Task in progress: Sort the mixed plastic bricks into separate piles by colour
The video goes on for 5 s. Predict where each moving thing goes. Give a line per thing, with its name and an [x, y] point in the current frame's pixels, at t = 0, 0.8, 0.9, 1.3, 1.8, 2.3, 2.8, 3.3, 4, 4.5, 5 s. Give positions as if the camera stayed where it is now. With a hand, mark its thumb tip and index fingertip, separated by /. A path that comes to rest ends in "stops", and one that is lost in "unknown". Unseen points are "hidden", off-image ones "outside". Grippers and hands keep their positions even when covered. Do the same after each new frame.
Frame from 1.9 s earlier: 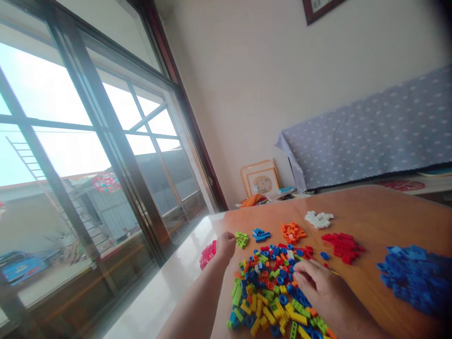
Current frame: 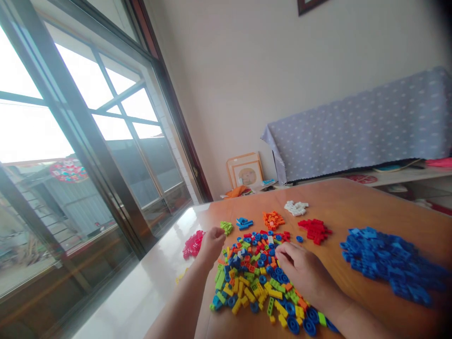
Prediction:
small blue brick: hidden hidden hidden hidden hidden hidden hidden [265, 265] [289, 252] hidden hidden
left hand: [225, 235]/[226, 234] [233, 265]/[237, 256] [232, 265]/[236, 258] unknown
right hand: [281, 253]/[281, 262] [281, 253]/[281, 263] [282, 253]/[280, 261] [276, 270]/[263, 254] [267, 279]/[259, 266] [273, 267]/[269, 261] [273, 266]/[272, 264] [267, 274]/[267, 271] [296, 262]/[287, 254] [323, 239]/[315, 233] [317, 242]/[313, 228]

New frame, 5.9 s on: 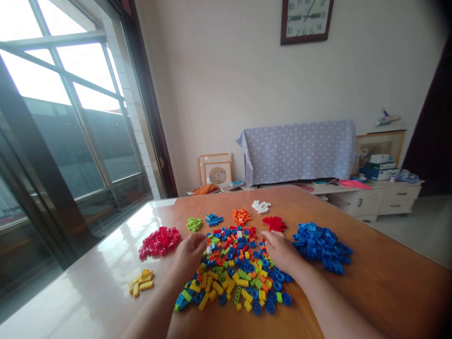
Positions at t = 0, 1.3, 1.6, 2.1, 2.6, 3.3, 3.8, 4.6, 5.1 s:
left hand: [210, 241]/[208, 242] [219, 263]/[216, 246] stops
right hand: [267, 243]/[260, 234] [241, 247]/[238, 236] [231, 253]/[228, 248] [228, 239]/[227, 240] [242, 229]/[243, 231] [262, 230]/[259, 230] [243, 232]/[239, 228] [247, 237]/[244, 239] [250, 241]/[245, 237]

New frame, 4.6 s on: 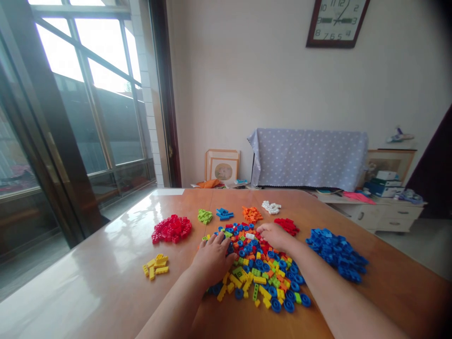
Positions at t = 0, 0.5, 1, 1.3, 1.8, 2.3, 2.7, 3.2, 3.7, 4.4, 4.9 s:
small red brick: hidden hidden [261, 236] [273, 234] [276, 232] [279, 231] [281, 229] hidden hidden hidden hidden
left hand: [237, 255]/[233, 240] [235, 254]/[234, 242] [235, 253]/[236, 240] [236, 253]/[237, 241] [240, 247]/[242, 240] [240, 249]/[242, 242] [239, 248]/[242, 243] [239, 249]/[242, 243] [239, 252]/[243, 247] stops
right hand: [261, 235]/[257, 236] [264, 239]/[259, 234] [262, 236]/[259, 239] [271, 227]/[268, 230] [269, 231]/[269, 233] [277, 231]/[275, 231] [285, 227]/[281, 221] [278, 231]/[274, 228] [274, 247]/[272, 247] [286, 227]/[285, 230] [286, 228]/[283, 228]

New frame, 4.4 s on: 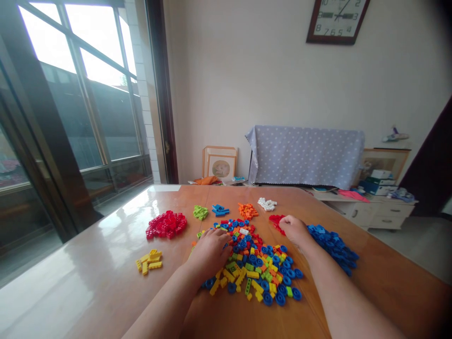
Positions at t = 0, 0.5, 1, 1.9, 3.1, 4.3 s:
small blue brick: hidden hidden hidden [244, 243] [314, 240] hidden
left hand: [232, 248]/[235, 244] [231, 247]/[235, 243] [231, 247]/[235, 244] [236, 260]/[242, 250] [236, 259]/[240, 248] [234, 254]/[241, 249]
right hand: [280, 224]/[279, 226] [280, 225]/[278, 224] [271, 228]/[268, 226] [245, 247]/[243, 246] [314, 244]/[312, 241] [274, 250]/[271, 252]

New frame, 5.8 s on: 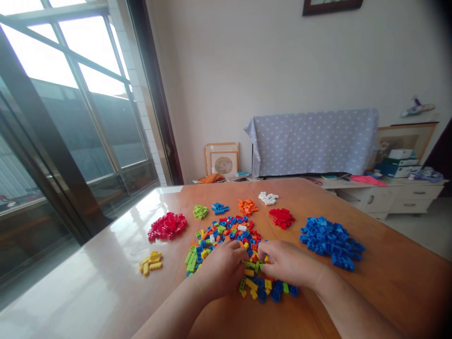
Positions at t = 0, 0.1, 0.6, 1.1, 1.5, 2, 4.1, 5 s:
left hand: [243, 266]/[249, 268] [241, 265]/[249, 266] [236, 258]/[246, 260] [249, 264]/[251, 263] [253, 268]/[252, 262] [237, 250]/[238, 245] [211, 209]/[209, 210] [212, 223]/[215, 220]
right hand: [267, 270]/[264, 264] [265, 268]/[261, 264] [262, 265]/[261, 264] [264, 264]/[261, 264] [263, 262]/[261, 265] [260, 257]/[261, 261] [265, 246]/[265, 251] [266, 244]/[266, 250]

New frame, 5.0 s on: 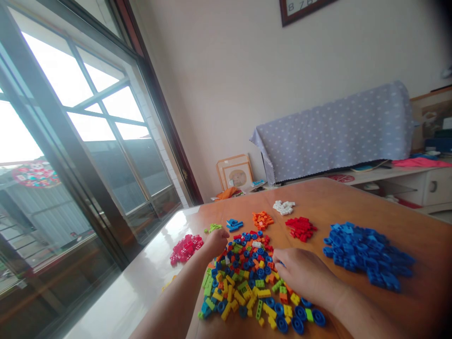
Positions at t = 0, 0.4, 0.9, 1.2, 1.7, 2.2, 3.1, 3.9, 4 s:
left hand: [226, 242]/[229, 238] [225, 244]/[228, 240] [225, 259]/[231, 252] [211, 270]/[219, 259] [213, 272]/[219, 265] [219, 260]/[221, 256] [299, 250]/[294, 245] unknown
right hand: [279, 262]/[281, 269] [279, 262]/[281, 269] [279, 266]/[280, 273] [278, 267]/[279, 274] [276, 271]/[278, 277] [275, 270]/[276, 275] [290, 228]/[281, 226] [399, 204]/[371, 204] [402, 205]/[370, 203]

